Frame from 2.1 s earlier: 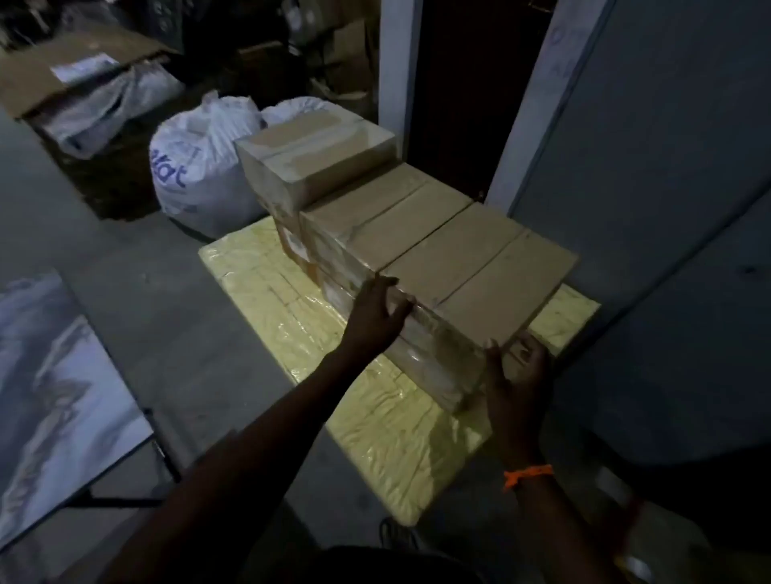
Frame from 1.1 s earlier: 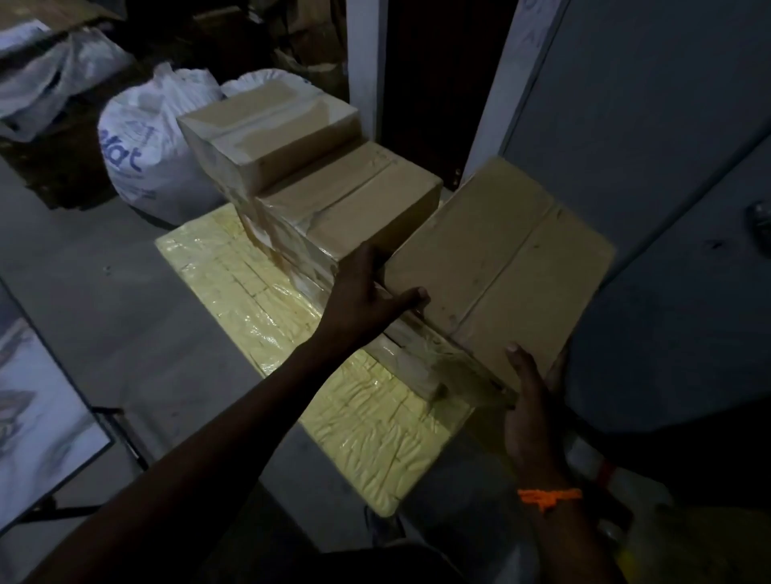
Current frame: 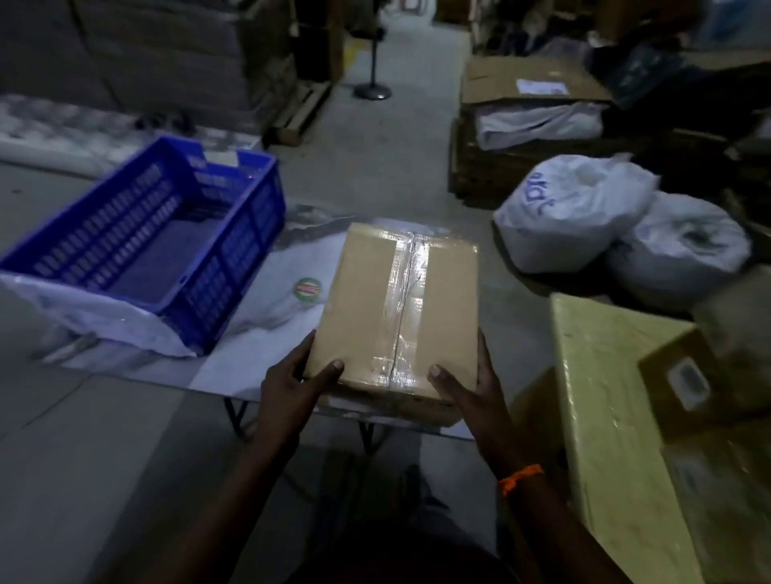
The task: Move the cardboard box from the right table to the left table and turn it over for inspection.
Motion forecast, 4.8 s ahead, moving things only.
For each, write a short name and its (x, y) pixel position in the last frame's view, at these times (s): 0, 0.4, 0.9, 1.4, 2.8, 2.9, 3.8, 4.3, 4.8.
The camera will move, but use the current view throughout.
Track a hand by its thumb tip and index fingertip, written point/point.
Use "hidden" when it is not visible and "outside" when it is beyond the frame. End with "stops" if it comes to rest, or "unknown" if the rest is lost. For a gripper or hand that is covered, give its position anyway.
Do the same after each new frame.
taped brown cardboard box: (400, 315) (394, 303) (393, 303) (394, 306) (398, 253) (398, 256) (379, 284) (377, 314) (377, 320)
left hand: (343, 362)/(321, 330) (368, 357)/(333, 338) (342, 329)/(329, 314) (364, 305)/(349, 283) (349, 229)/(332, 206) (350, 238)/(330, 212) (310, 310)/(317, 308) (324, 363)/(321, 359) (319, 288)/(310, 283)
right hand: (429, 369)/(470, 325) (433, 340)/(445, 302) (437, 312)/(449, 291) (417, 278)/(424, 274) (437, 223)/(443, 210) (438, 234)/(446, 213) (461, 299)/(444, 297) (445, 348)/(446, 341) (410, 277)/(417, 276)

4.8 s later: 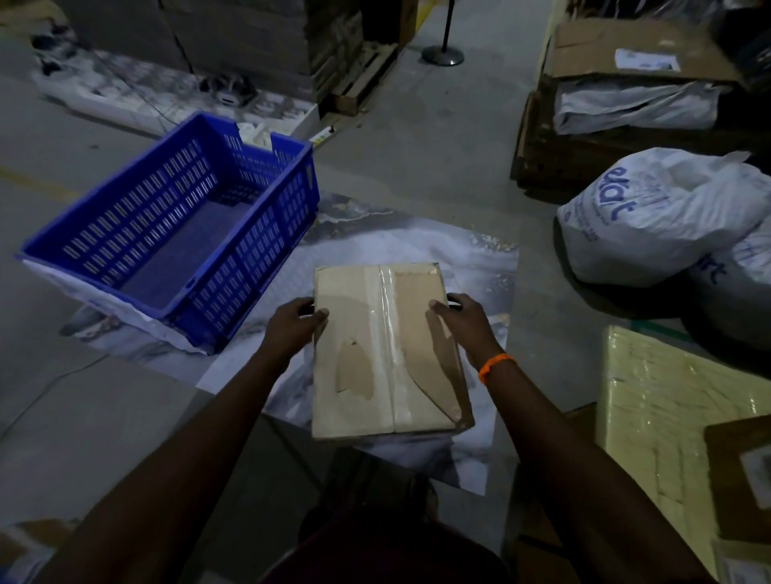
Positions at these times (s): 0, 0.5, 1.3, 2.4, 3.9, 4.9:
taped brown cardboard box: (388, 349) (393, 296) (402, 320) (333, 309) (410, 336) (401, 359)
left hand: (326, 310)/(320, 300) (323, 256)/(319, 240) (318, 323)/(308, 313) (374, 319)/(351, 247) (335, 317)/(317, 292) (318, 335)/(311, 335)
right hand: (431, 305)/(442, 301) (449, 244)/(451, 243) (508, 327)/(490, 327) (437, 365)/(446, 356) (490, 321)/(493, 308) (496, 356)/(490, 366)

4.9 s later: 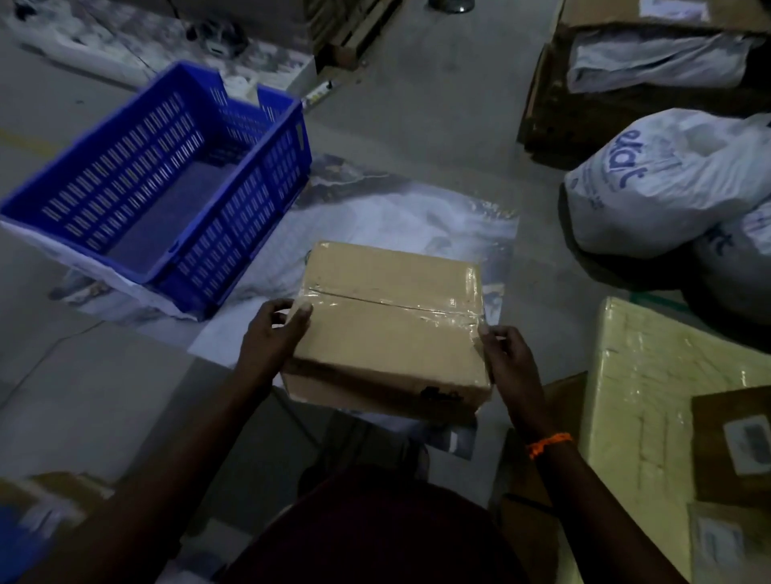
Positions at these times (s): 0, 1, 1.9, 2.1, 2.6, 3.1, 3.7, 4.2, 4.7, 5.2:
taped brown cardboard box: (389, 328) (393, 266) (383, 291) (383, 291) (383, 291) (383, 291) (388, 294) (379, 308) (379, 326) (380, 325)
left hand: (304, 302)/(298, 302) (316, 239)/(299, 228) (341, 295)/(335, 258) (371, 293)/(367, 265) (372, 297)/(369, 271) (342, 286)/(326, 249) (337, 268)/(301, 243) (312, 309)/(287, 286) (324, 340)/(297, 302) (370, 321)/(365, 282)
right hand: (486, 325)/(480, 335) (504, 242)/(486, 241) (425, 293)/(448, 258) (384, 290)/(391, 262) (385, 293)/(392, 260) (428, 283)/(455, 247) (438, 264)/(467, 249) (480, 293)/(486, 302) (433, 337)/(468, 307) (393, 315)/(418, 277)

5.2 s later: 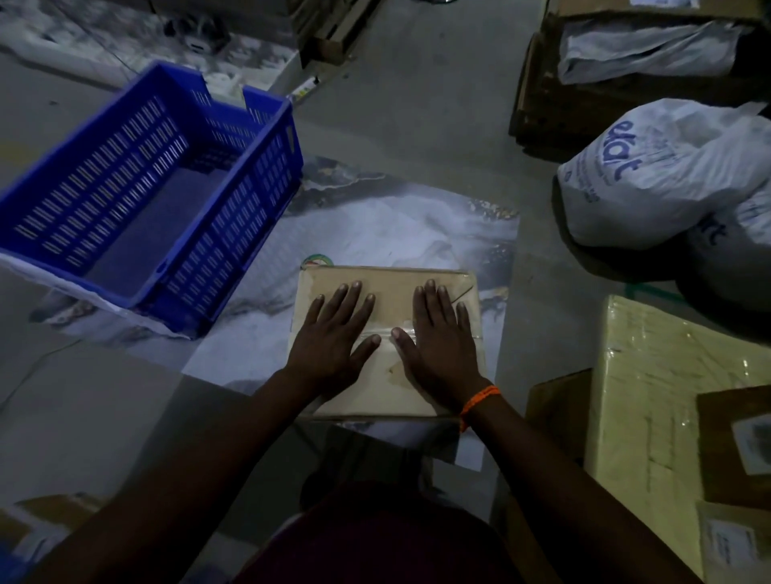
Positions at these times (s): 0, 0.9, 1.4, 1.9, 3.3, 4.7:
taped brown cardboard box: (385, 342) (385, 342) (385, 342) (387, 343) (394, 307) (394, 307)
left hand: (374, 337)/(366, 295) (365, 391)/(357, 348) (367, 387)/(356, 345) (328, 298)/(311, 284) (390, 298)/(383, 264) (349, 306)/(327, 261)
right hand: (397, 330)/(422, 289) (404, 399)/(416, 355) (405, 395)/(413, 350) (451, 302)/(460, 302) (401, 296)/(408, 266) (430, 295)/(461, 254)

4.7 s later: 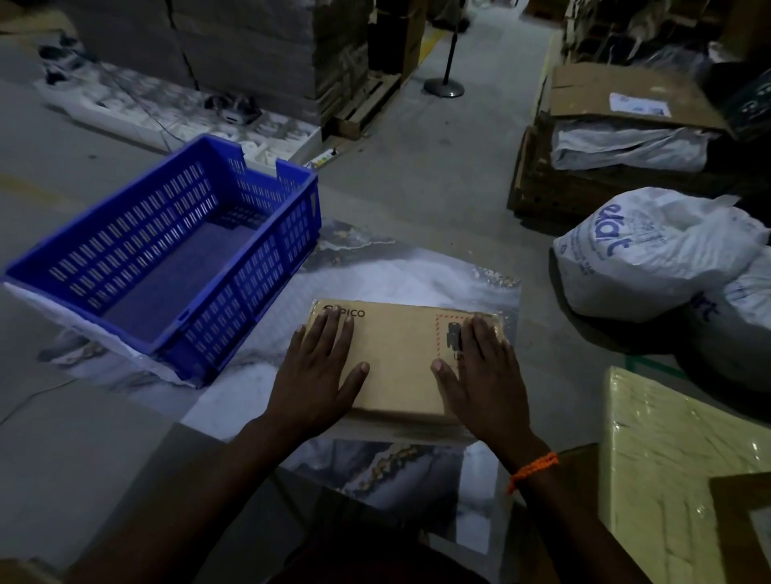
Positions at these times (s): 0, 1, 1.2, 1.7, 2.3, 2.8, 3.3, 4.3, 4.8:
taped brown cardboard box: (404, 367) (400, 377) (402, 394) (402, 404) (402, 404) (402, 404) (402, 404) (393, 398) (403, 341)
left hand: (363, 364)/(344, 319) (309, 363)/(309, 352) (312, 432)/(312, 409) (377, 409)/(364, 367) (391, 395)/(384, 357) (372, 475)/(366, 429) (378, 466)/(378, 429) (386, 323)/(382, 301) (314, 348)/(317, 345)
right hand: (440, 357)/(470, 320) (498, 382)/(501, 385) (490, 439)/(497, 429) (429, 410)/(451, 376) (411, 389)/(421, 353) (425, 474)/(437, 426) (429, 475)/(444, 430) (509, 393)/(499, 372) (498, 360)/(493, 362)

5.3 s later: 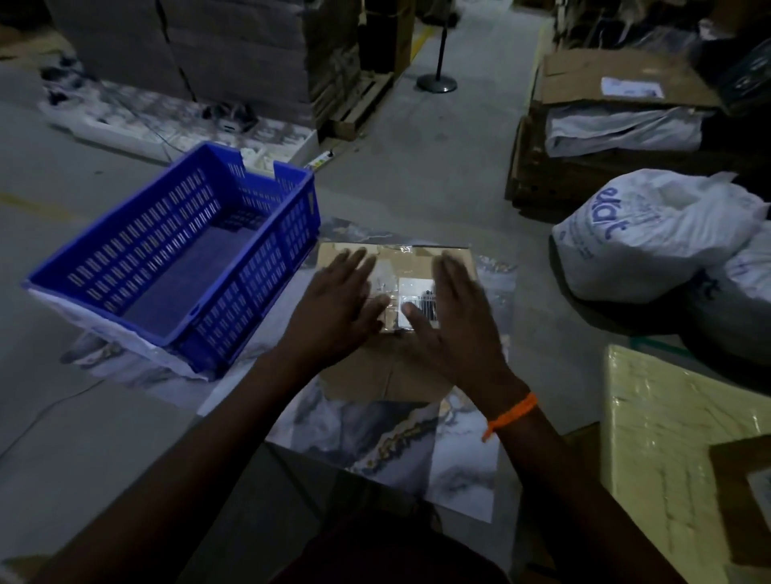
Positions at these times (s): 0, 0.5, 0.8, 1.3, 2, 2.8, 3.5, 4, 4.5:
taped brown cardboard box: (395, 318) (395, 318) (395, 318) (395, 318) (393, 291) (393, 366) (395, 310) (404, 327) (405, 329)
left hand: (380, 294)/(370, 258) (385, 298)/(382, 265) (361, 340)/(364, 310) (359, 328)/(361, 307) (330, 298)/(319, 253) (333, 377)/(326, 367) (323, 269)/(317, 258) (313, 345)/(319, 338) (395, 313)/(384, 279)
right hand: (408, 301)/(441, 259) (395, 297)/(415, 264) (420, 337)/(428, 309) (432, 332)/(433, 312) (470, 265)/(453, 270) (452, 378)/(464, 366) (481, 270)/(462, 270) (491, 343)/(481, 342) (407, 304)/(425, 272)

